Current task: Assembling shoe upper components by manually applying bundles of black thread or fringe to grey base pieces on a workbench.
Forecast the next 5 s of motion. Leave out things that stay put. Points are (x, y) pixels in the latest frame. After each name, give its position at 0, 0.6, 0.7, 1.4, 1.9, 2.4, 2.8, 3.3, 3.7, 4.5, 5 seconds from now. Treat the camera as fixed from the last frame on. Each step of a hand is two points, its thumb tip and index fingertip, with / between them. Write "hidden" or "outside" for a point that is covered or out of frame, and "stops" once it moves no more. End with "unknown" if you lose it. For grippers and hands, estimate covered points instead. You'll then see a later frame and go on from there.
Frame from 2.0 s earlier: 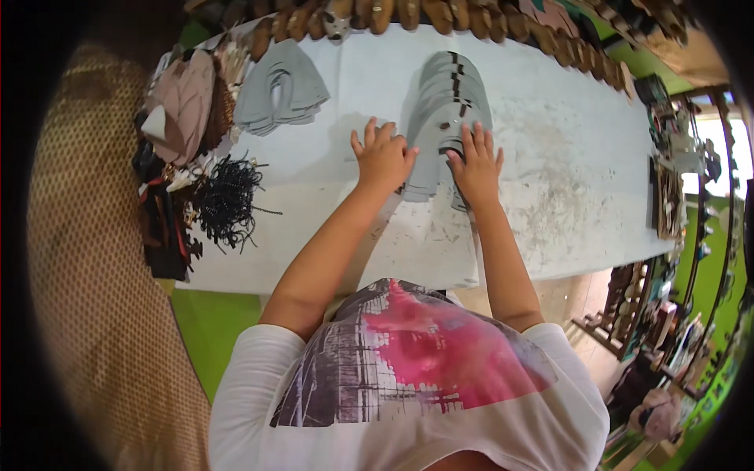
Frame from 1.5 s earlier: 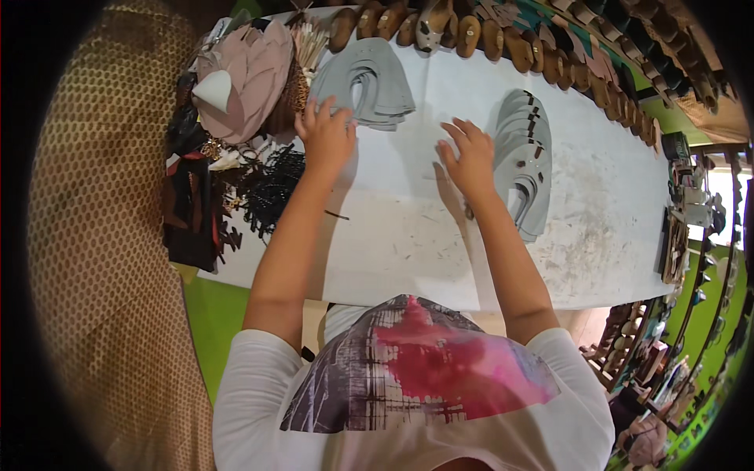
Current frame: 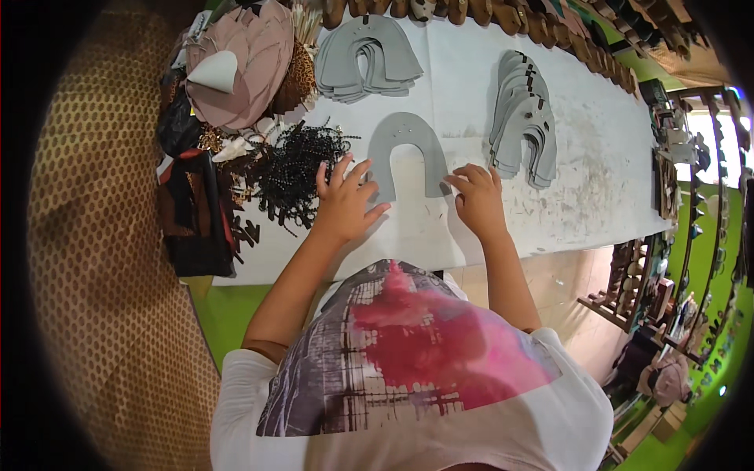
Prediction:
small dark brown strip: hidden hidden hidden hidden hidden hidden (387, 191) (424, 174) (417, 136) (411, 136) hidden
left hand: (375, 203)/(371, 195) (409, 189)/(391, 155) (409, 187)/(390, 153) (332, 224)/(327, 215) (273, 218)/(268, 212) (273, 217)/(272, 216) (381, 203)/(377, 201) (413, 180)/(408, 175) (393, 136)/(384, 110) (405, 140)/(397, 125) (409, 133)/(395, 128)
right hand: (461, 192)/(452, 179) (397, 146)/(404, 120) (396, 142)/(404, 117) (397, 150)/(400, 126) (403, 166)/(401, 149) (385, 184)/(383, 176) (390, 180)/(382, 183) (426, 169)/(419, 170) (421, 138)/(423, 136) (419, 144)/(420, 140) (413, 155)/(416, 142)

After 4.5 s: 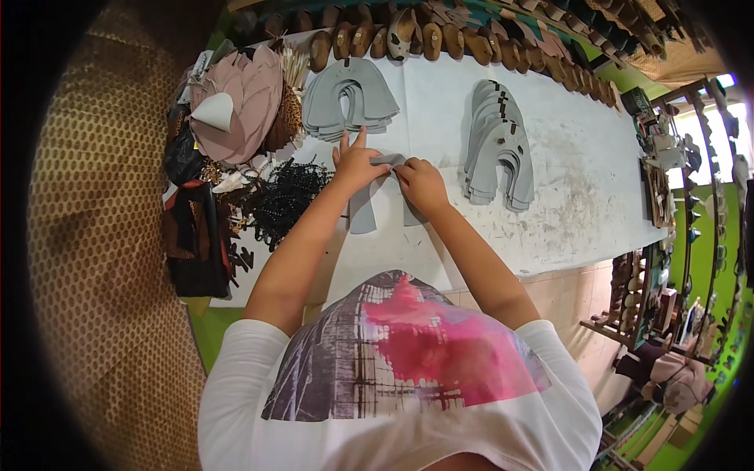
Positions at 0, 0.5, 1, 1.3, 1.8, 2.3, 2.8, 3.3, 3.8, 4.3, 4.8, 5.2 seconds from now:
grey U-shaped shoe upper: (390, 161) (393, 161) (394, 163) (397, 171) stops
left hand: (388, 172)/(380, 159) (391, 165)/(379, 161) (394, 169)/(386, 163) (402, 194)/(395, 170) (395, 164)/(388, 167) (388, 172)/(387, 171) (385, 168)/(379, 168) (382, 168)/(377, 166) (386, 173)/(384, 173) (387, 173)/(384, 172) (386, 173)/(384, 171) (394, 170)/(381, 166)
right hand: (399, 175)/(401, 172) (394, 185)/(397, 174) (398, 190)/(398, 173) stops

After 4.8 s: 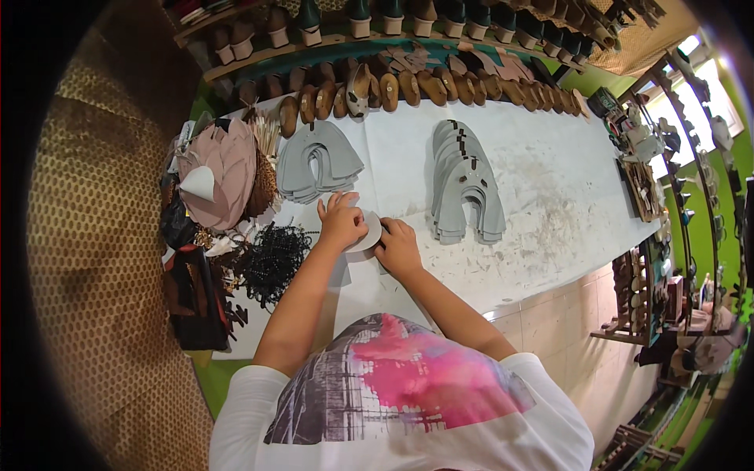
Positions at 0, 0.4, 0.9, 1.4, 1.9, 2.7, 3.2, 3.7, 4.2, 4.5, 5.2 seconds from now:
grey U-shaped shoe upper: (371, 227) (368, 224) (363, 214) (362, 214) (363, 216) (362, 217) (367, 224) (371, 238) (366, 243) (366, 241) (365, 231)
left hand: (360, 227)/(358, 226) (367, 223)/(355, 221) (356, 222)/(351, 213) (359, 223)/(353, 212) (361, 224)/(357, 216) (354, 224)/(348, 214) (361, 236)/(358, 225) (373, 255)/(366, 231) (361, 223)/(357, 225) (359, 223)/(355, 224) (353, 223)/(350, 222)
right hand: (380, 246)/(378, 231) (375, 245)/(374, 230) (373, 230)/(371, 223) (369, 230)/(368, 226) (375, 242)/(365, 227) (373, 241)/(366, 226) (380, 239)/(373, 232) (380, 232)/(375, 224) (378, 234)/(373, 226) (378, 232)/(375, 218) (379, 243)/(374, 232)

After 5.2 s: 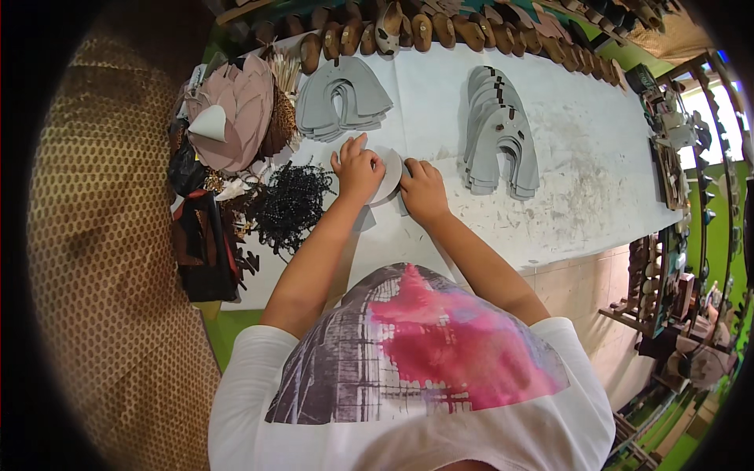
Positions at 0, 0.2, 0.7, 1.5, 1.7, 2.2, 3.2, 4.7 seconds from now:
grey U-shaped shoe upper: (390, 173) (391, 171) (390, 171) (388, 157) (387, 155) (381, 153) (378, 151) (371, 157)
left hand: (378, 164)/(375, 163) (377, 163)/(373, 163) (375, 162)/(371, 163) (374, 157)/(370, 158) (373, 156)/(368, 158) (380, 152)/(364, 147) (387, 178)/(381, 154) (249, 234)/(248, 233)
right hand: (405, 187)/(401, 175) (405, 187)/(400, 175) (404, 185)/(399, 174) (404, 184)/(390, 166) (403, 184)/(390, 166) (406, 182)/(391, 164) (403, 179)/(395, 164) (279, 252)/(273, 248)

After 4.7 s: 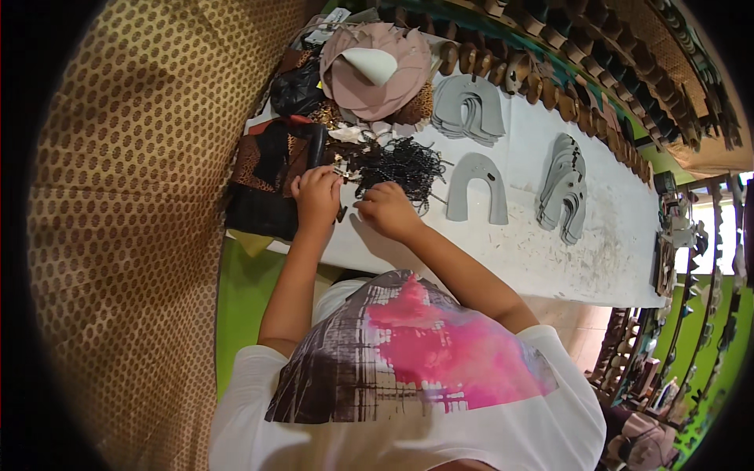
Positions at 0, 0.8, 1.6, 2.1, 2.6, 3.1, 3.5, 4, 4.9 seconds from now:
small dark brown strip: hidden (374, 178) (453, 182) (450, 172) (452, 173) (461, 174) hidden hidden (463, 174)
left hand: (341, 183)/(338, 181) (373, 185)/(369, 188) (451, 184)/(449, 182) (448, 172)/(444, 169) (455, 175)/(455, 171) (457, 184)/(461, 176) (458, 190)/(465, 175) (459, 194)/(463, 175) (460, 181)/(462, 174)
right hand: (365, 213)/(362, 207) (386, 197)/(382, 183) (460, 207)/(463, 187) (482, 197)/(484, 184) (472, 170)/(477, 153) (465, 174)/(469, 170) (465, 174)/(470, 173) (461, 169)/(470, 174) (470, 162)/(476, 172)

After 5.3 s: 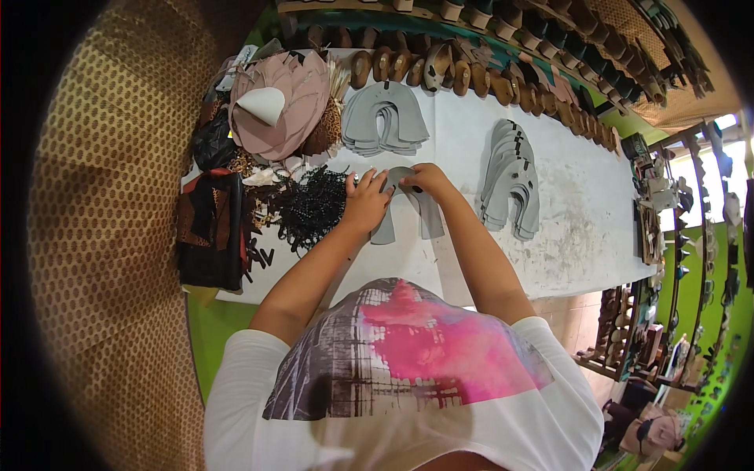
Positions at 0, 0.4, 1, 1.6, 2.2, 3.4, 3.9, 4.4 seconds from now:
grey U-shaped shoe upper: (398, 175) (394, 179) (391, 184) (390, 189) (390, 185) (393, 180) (390, 194) (391, 192)
left hand: (390, 198)/(389, 194) (392, 209)/(391, 191) (396, 215)/(389, 193) (395, 220)/(387, 195) (396, 219)/(389, 193) (380, 203)/(394, 189) (393, 218)/(389, 192) (392, 224)/(387, 203)
right hand: (399, 182)/(407, 182) (401, 192)/(409, 185) (394, 192)/(400, 191) (398, 189)/(400, 191) (393, 180)/(402, 182) (395, 187)/(397, 182) (394, 188)/(399, 199) (398, 185)/(401, 185)

